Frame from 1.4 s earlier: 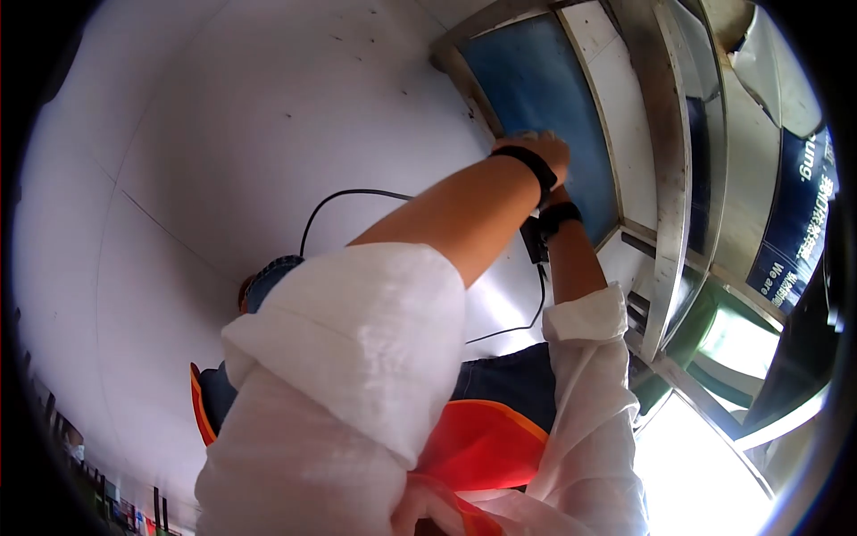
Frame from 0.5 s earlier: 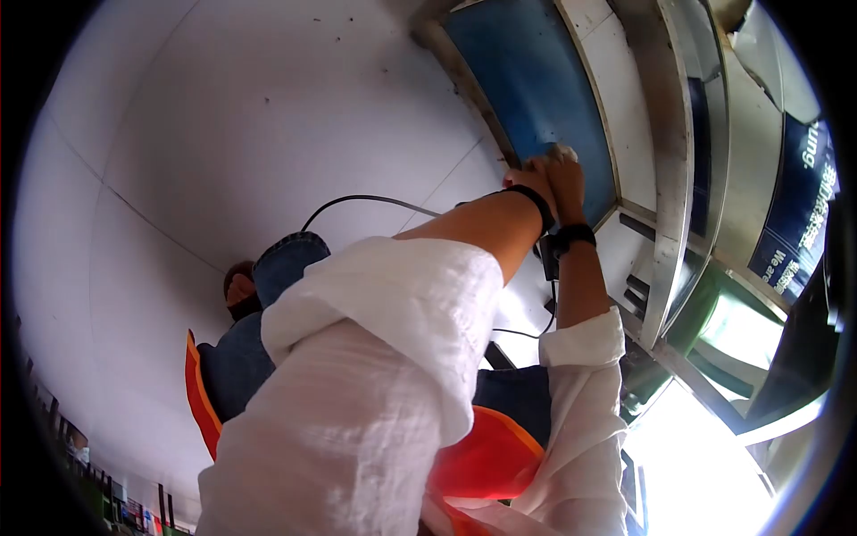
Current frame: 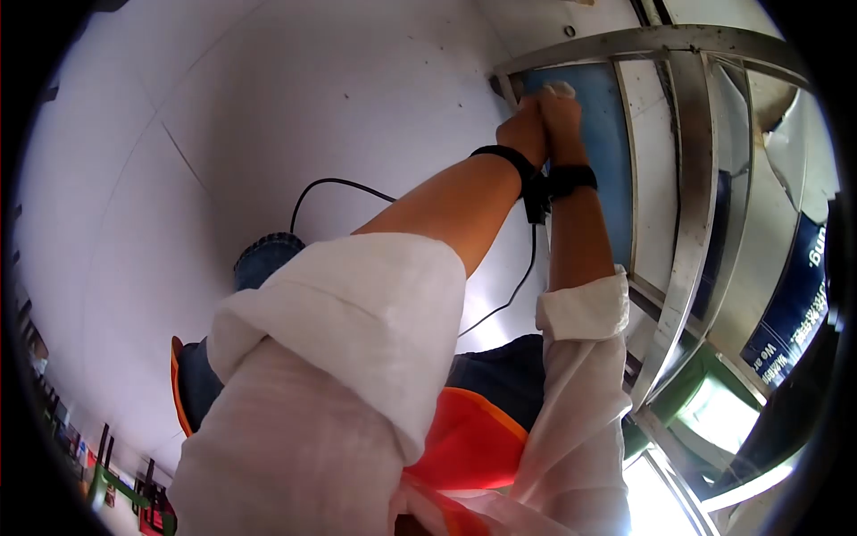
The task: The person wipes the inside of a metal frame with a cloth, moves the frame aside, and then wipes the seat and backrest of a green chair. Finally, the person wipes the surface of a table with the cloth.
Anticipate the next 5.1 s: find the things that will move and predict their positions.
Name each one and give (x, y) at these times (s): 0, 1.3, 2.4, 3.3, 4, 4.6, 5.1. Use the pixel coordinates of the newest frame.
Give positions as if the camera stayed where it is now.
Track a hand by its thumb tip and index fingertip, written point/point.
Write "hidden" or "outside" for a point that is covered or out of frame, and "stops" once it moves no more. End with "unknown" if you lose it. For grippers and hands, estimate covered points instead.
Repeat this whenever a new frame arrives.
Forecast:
beige cleaning cloth: (558, 91) (534, 98) (588, 179) (592, 210) (591, 297) (601, 238) (604, 264)
left hand: (543, 138)/(530, 111) (528, 164)/(515, 140) (552, 200)/(562, 190) (553, 214)/(559, 211) (543, 226)/(557, 218) (522, 180)/(544, 169) (525, 187)/(531, 180)
right hand: (541, 97)/(543, 95) (528, 111)/(524, 109) (572, 180)/(569, 182) (582, 207)/(590, 204) (592, 294)/(596, 301) (592, 254)/(597, 245) (590, 287)/(604, 287)

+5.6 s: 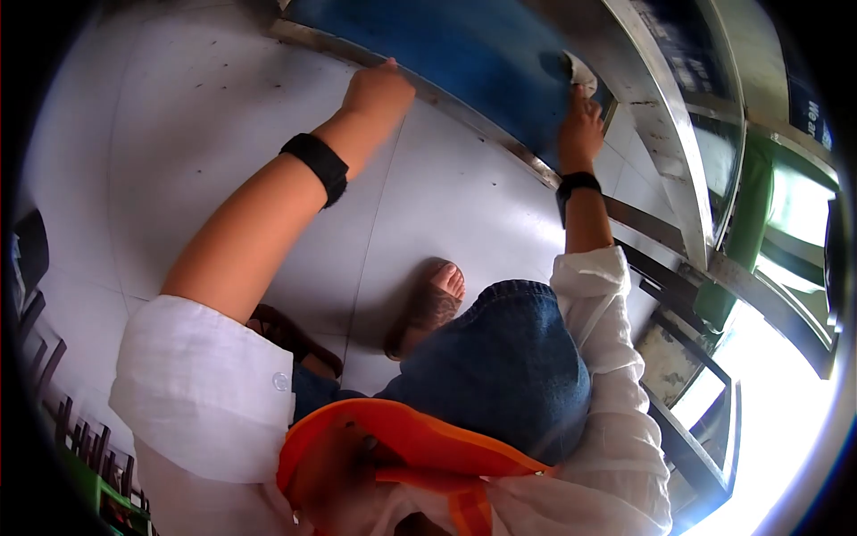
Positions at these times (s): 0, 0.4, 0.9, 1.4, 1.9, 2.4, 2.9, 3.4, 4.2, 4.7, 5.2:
beige cleaning cloth: (580, 76) (583, 101) (502, 137) (386, 117) (422, 138) (436, 42) (439, 59) (546, 118) (509, 47) (508, 66) (497, 75)
left hand: (382, 93)/(385, 86) (388, 92)/(389, 97) (425, 93)/(412, 93) (331, 93)/(358, 97) (381, 84)/(357, 74) (378, 56)/(379, 39) (351, 82)/(358, 43) (335, 72)/(352, 44) (349, 79)/(356, 49) (357, 80)/(357, 82) (360, 76)/(360, 82)
right hand: (577, 112)/(582, 90) (574, 125)/(578, 115) (546, 124)/(517, 101) (443, 124)/(449, 78) (524, 156)/(539, 139) (415, 86)/(432, 31) (438, 98)/(410, 62) (537, 130)/(547, 108) (488, 73)/(487, 45) (508, 76)/(502, 47) (496, 87)/(501, 86)

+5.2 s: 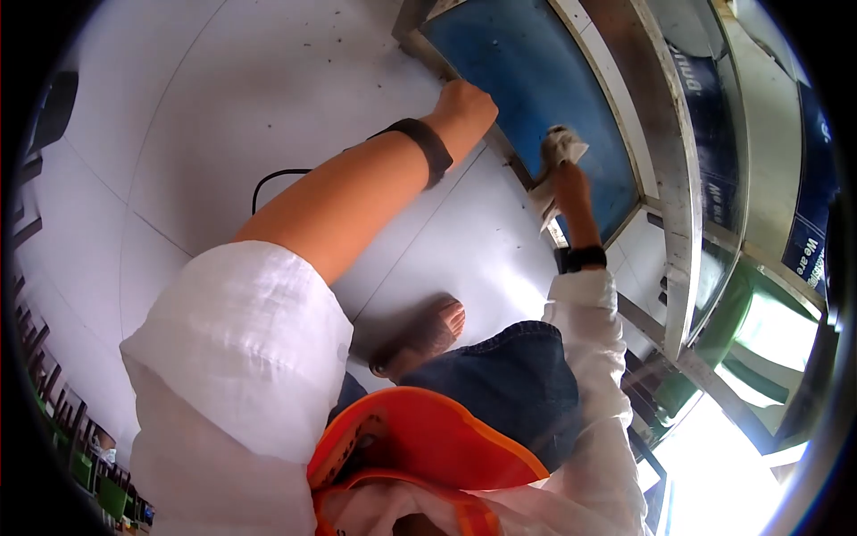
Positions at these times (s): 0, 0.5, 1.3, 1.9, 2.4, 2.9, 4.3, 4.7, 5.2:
beige cleaning cloth: (557, 158) (574, 135) (569, 135) (597, 205) (589, 237) (615, 215) (620, 325) (586, 287) (721, 409)
left hand: (465, 118)/(463, 123) (466, 118)/(463, 124) (462, 128)/(465, 114) (450, 139)/(452, 125) (457, 114)/(452, 112) (445, 114)/(467, 88) (412, 146)/(464, 94) (416, 153)/(463, 100) (690, 259)/(735, 256)
right hand: (553, 169)/(556, 168) (577, 133)/(577, 128) (573, 131)/(573, 122) (590, 216)/(597, 198) (590, 239)/(598, 236) (593, 223)/(602, 210) (607, 330)/(626, 314) (576, 300)/(585, 284) (695, 401)/(712, 406)

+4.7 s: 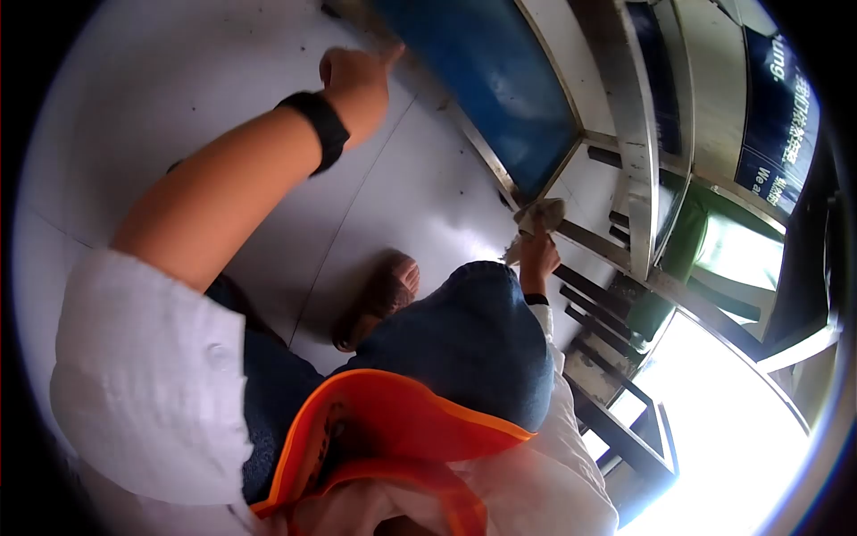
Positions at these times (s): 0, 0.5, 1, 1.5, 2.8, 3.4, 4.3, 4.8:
beige cleaning cloth: (538, 222) (701, 322) (710, 319) (663, 275) hidden hidden hidden hidden
left hand: (350, 102)/(394, 45) (654, 155)/(697, 153) (619, 137)/(657, 130) (617, 141)/(663, 133) unknown
right hand: (530, 236)/(537, 219) (672, 317)/(691, 320) (698, 328)/(710, 326) (656, 295)/(670, 284) unknown

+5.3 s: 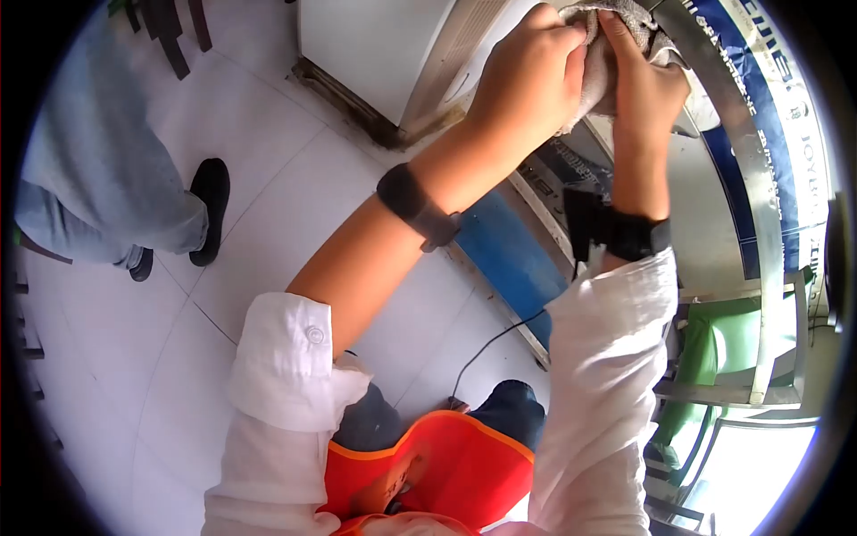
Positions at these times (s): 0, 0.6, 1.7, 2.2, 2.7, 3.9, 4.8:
beige cleaning cloth: (609, 54) (521, 172) (578, 256) (586, 280) (550, 232) (615, 358) (665, 434)
left hand: (571, 55)/(573, 47) (497, 213)/(497, 207) (532, 296)/(547, 270) (541, 325)/(540, 324) (523, 314)/(527, 306) (655, 412)/(658, 385) unknown
right hand: (603, 29)/(611, 48) (514, 204)/(530, 184) (564, 273)/(576, 252) (577, 289)/(599, 275) (554, 255)/(562, 223) (612, 357)/(616, 357) (678, 421)/(657, 435)

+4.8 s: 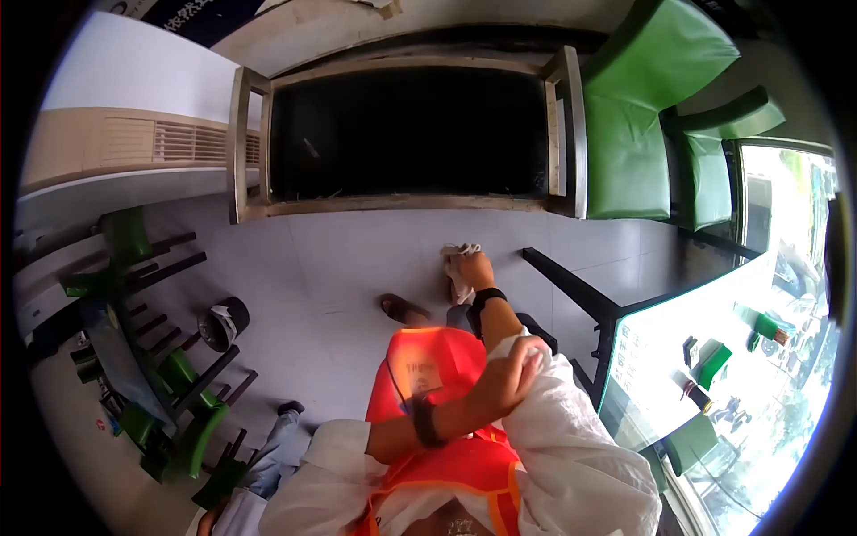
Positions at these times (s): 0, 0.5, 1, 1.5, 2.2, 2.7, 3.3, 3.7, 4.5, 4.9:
beige cleaning cloth: (459, 263) (472, 279) (437, 205) (364, 193) (294, 170) (481, 129) (410, 187) (405, 187) (496, 114) (306, 104)
left hand: (543, 363)/(545, 348) (728, 445)/(721, 435) unknown
right hand: (456, 256)/(465, 260) (472, 294)/(479, 288) (428, 219)/(447, 216) (361, 208)/(381, 204) (305, 195)/(297, 178) (458, 139)/(475, 134) (415, 212)/(411, 187) (398, 214)/(408, 194) (470, 116)/(495, 121) (308, 124)/(312, 101)

